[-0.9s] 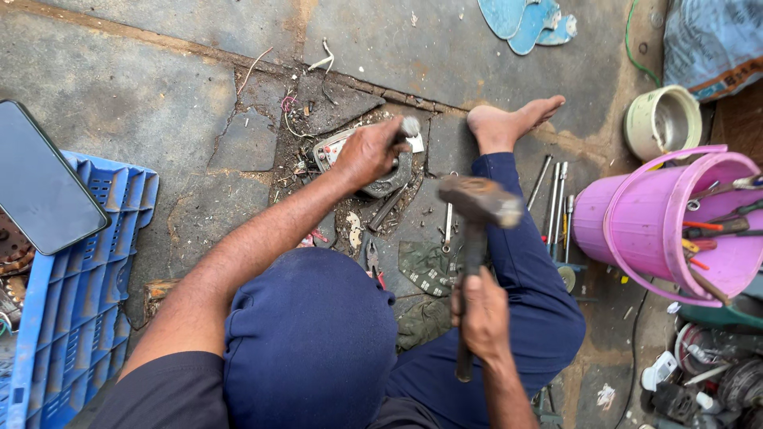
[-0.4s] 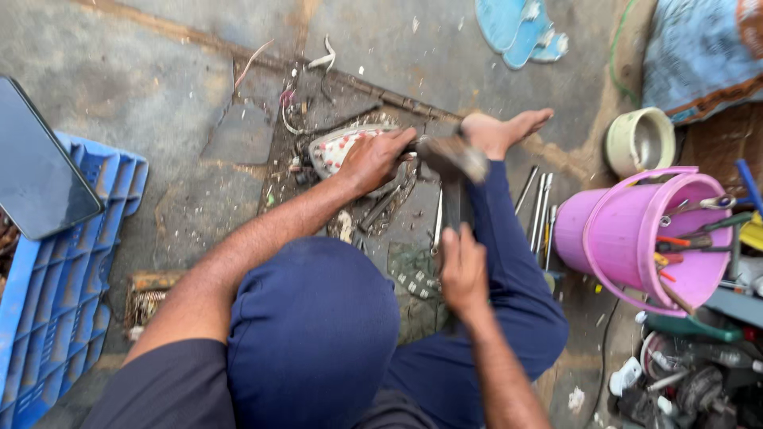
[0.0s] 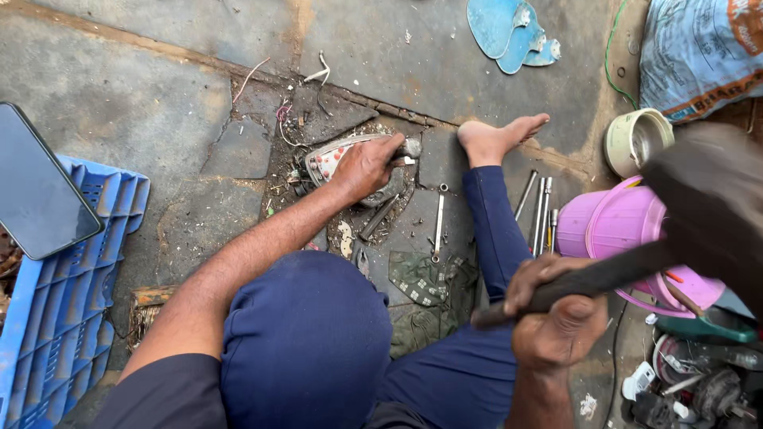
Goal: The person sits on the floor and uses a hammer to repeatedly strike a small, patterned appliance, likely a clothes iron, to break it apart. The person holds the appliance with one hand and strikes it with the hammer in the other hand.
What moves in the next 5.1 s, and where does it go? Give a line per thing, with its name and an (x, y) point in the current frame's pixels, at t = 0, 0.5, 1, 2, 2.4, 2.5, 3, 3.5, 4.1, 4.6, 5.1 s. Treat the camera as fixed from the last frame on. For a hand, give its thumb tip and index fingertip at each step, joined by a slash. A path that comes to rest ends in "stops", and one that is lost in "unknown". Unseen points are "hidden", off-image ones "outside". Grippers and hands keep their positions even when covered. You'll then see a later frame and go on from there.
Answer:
metal-handled hammer: (644, 259) (459, 244) (419, 284) (419, 286) (415, 288) (414, 292) (414, 283) stops
steel chisel: (404, 149) (378, 139) (330, 143) (347, 102) (402, 75) (393, 90) (375, 132) (378, 138) (379, 140) (392, 147) (384, 141)
left hand: (390, 161)/(399, 139) (395, 148)/(386, 139) (341, 175)/(315, 130) (365, 118)/(353, 115) (398, 99)/(398, 83) (396, 106)/(395, 87) (377, 146)/(370, 124) (390, 153)/(388, 141) (389, 155)/(388, 147) (391, 160)/(393, 137) (391, 158)/(387, 148)
right hand: (545, 280)/(525, 280) (458, 255)/(443, 269) (407, 272)/(413, 283) (406, 273)/(413, 283) (404, 276)/(409, 286) (402, 275)/(406, 285) (400, 275)/(405, 282) (394, 277)/(399, 282) stops

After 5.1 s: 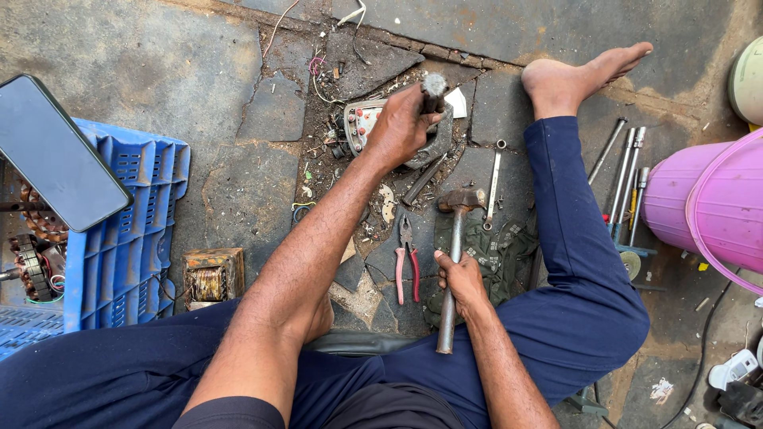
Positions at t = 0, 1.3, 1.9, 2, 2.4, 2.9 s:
metal-handled hammer: (454, 257) (531, 233) (518, 225) (530, 220) (503, 255) (494, 258)
steel chisel: (430, 95) (456, 122) (452, 129) (449, 105) (427, 80) (427, 76)
left hand: (438, 116)/(433, 104) (430, 127)/(455, 91) (436, 126)/(454, 101) (437, 127)/(448, 98) (443, 97)/(430, 81) (447, 91)/(431, 83)
right hand: (436, 253)/(441, 258) (529, 245)/(513, 249) (525, 228)/(508, 233) (532, 241)/(506, 250) (512, 258)/(489, 270) (499, 257)/(479, 272)

